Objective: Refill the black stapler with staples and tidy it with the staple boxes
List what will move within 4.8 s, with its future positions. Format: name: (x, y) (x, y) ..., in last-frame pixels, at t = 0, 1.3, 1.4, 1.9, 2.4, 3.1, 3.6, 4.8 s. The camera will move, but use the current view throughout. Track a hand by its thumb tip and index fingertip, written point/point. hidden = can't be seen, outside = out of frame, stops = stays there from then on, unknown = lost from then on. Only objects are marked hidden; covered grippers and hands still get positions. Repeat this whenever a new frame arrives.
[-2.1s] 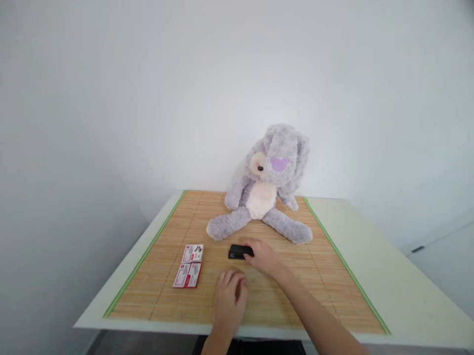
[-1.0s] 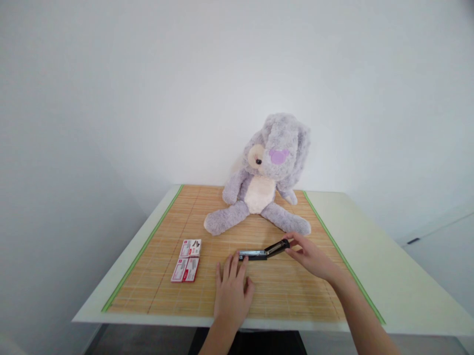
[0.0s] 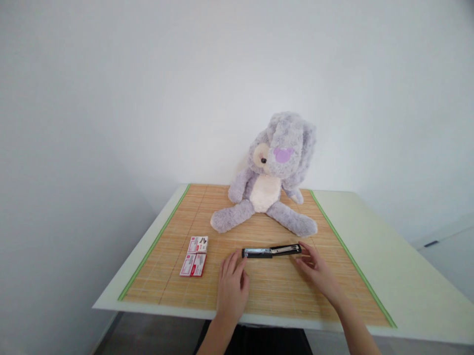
black stapler: (271, 251) (271, 252) (271, 252) (271, 252) (271, 252) (271, 252) (271, 252) (271, 262)
red and white staple box: (199, 264) (266, 281) (265, 281) (256, 281) (263, 279) stops
left hand: (241, 274)/(248, 258) (255, 292)/(256, 276) (253, 290)/(255, 277) (253, 289)/(253, 275) (253, 290)/(253, 275) (256, 292)/(256, 275) (257, 281)/(255, 269) (252, 270)/(250, 259)
right hand: (299, 259)/(300, 244) (276, 291)/(273, 272) (275, 289)/(271, 276) (257, 280)/(254, 281) (275, 278)/(276, 280) (282, 292)/(276, 276) (272, 291)/(268, 273) (267, 263)/(266, 262)

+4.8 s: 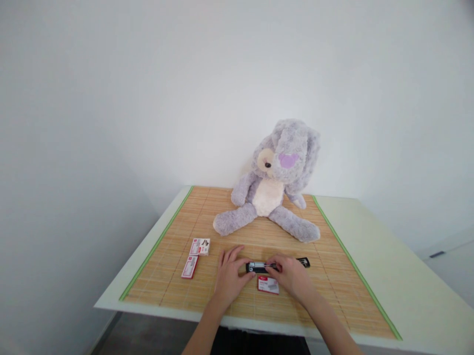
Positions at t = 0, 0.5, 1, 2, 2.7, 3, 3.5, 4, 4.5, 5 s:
black stapler: (273, 266) (273, 266) (275, 265) (257, 265) (285, 267) (284, 268) (278, 274) (268, 273) stops
red and white staple box: (268, 285) (268, 285) (268, 285) (268, 285) (269, 285) (260, 280) (251, 280) (258, 282) stops
red and white staple box: (196, 247) (196, 247) (196, 247) (196, 247) (196, 247) (196, 247) (196, 247) (196, 247) (195, 247) (190, 237)
left hand: (254, 274)/(252, 263) (254, 274)/(253, 262) (253, 274)/(252, 262) (252, 274)/(252, 261) (273, 304)/(274, 276) (264, 286)/(266, 271) (257, 301)/(255, 272) (268, 306)/(263, 275) (201, 253)/(195, 232) (198, 242)/(190, 227)
right hand: (269, 267)/(267, 266) (271, 271)/(269, 264) (303, 257)/(294, 252) (254, 271)/(251, 262) (286, 275)/(289, 272) (282, 277)/(285, 272) (281, 298)/(279, 274) (273, 299)/(269, 276) (276, 299)/(280, 267) (277, 299)/(279, 269)

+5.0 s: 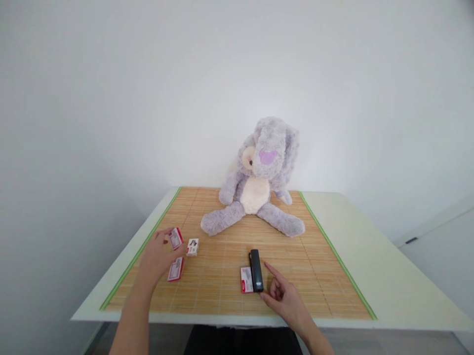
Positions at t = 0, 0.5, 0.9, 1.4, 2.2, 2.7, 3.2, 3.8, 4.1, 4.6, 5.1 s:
red and white staple box: (176, 239) (246, 279) (247, 279) (247, 279) hidden hidden hidden hidden hidden hidden hidden
red and white staple box: (176, 269) (176, 269) (176, 269) (176, 269) (245, 277) (248, 276) (247, 276) (247, 276) (247, 276) (248, 273) (251, 272)
small white box with black picture: (193, 247) (193, 247) (193, 247) (193, 247) (193, 247) (193, 247) (199, 246) (245, 253) (247, 256) stops
left hand: (185, 244)/(176, 229) (249, 292)/(252, 267) (241, 283)/(235, 253) (170, 280)/(172, 259) (244, 293)/(242, 269) (249, 294)/(241, 258) (194, 242)/(195, 244) (241, 251)/(242, 245) (242, 253)/(244, 249) (249, 274)/(240, 258) (253, 276)/(245, 257)
right hand: (264, 294)/(267, 265) (263, 297)/(262, 268) (263, 296)/(261, 270) (262, 295)/(263, 268) (261, 296)/(259, 275) (259, 296)/(260, 275) (256, 295)/(260, 272) (256, 294)/(260, 271) (256, 290)/(261, 271) (257, 294)/(260, 272) (261, 292)/(261, 277)

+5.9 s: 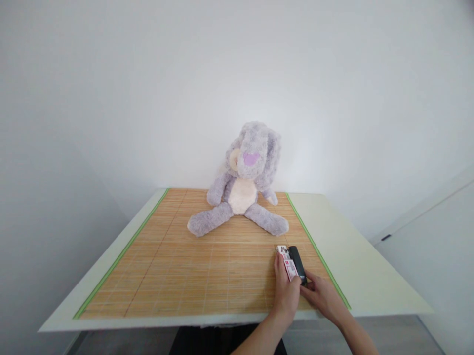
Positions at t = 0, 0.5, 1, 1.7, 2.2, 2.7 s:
left hand: (297, 281)/(281, 253) (268, 270)/(263, 249) (227, 268)/(229, 250) (233, 272)/(230, 251) (234, 271)/(230, 250) unknown
right hand: (299, 285)/(297, 278) (296, 284)/(296, 275) (300, 277)/(305, 265) (240, 273)/(245, 253) (242, 272)/(249, 252) (241, 273)/(249, 253)

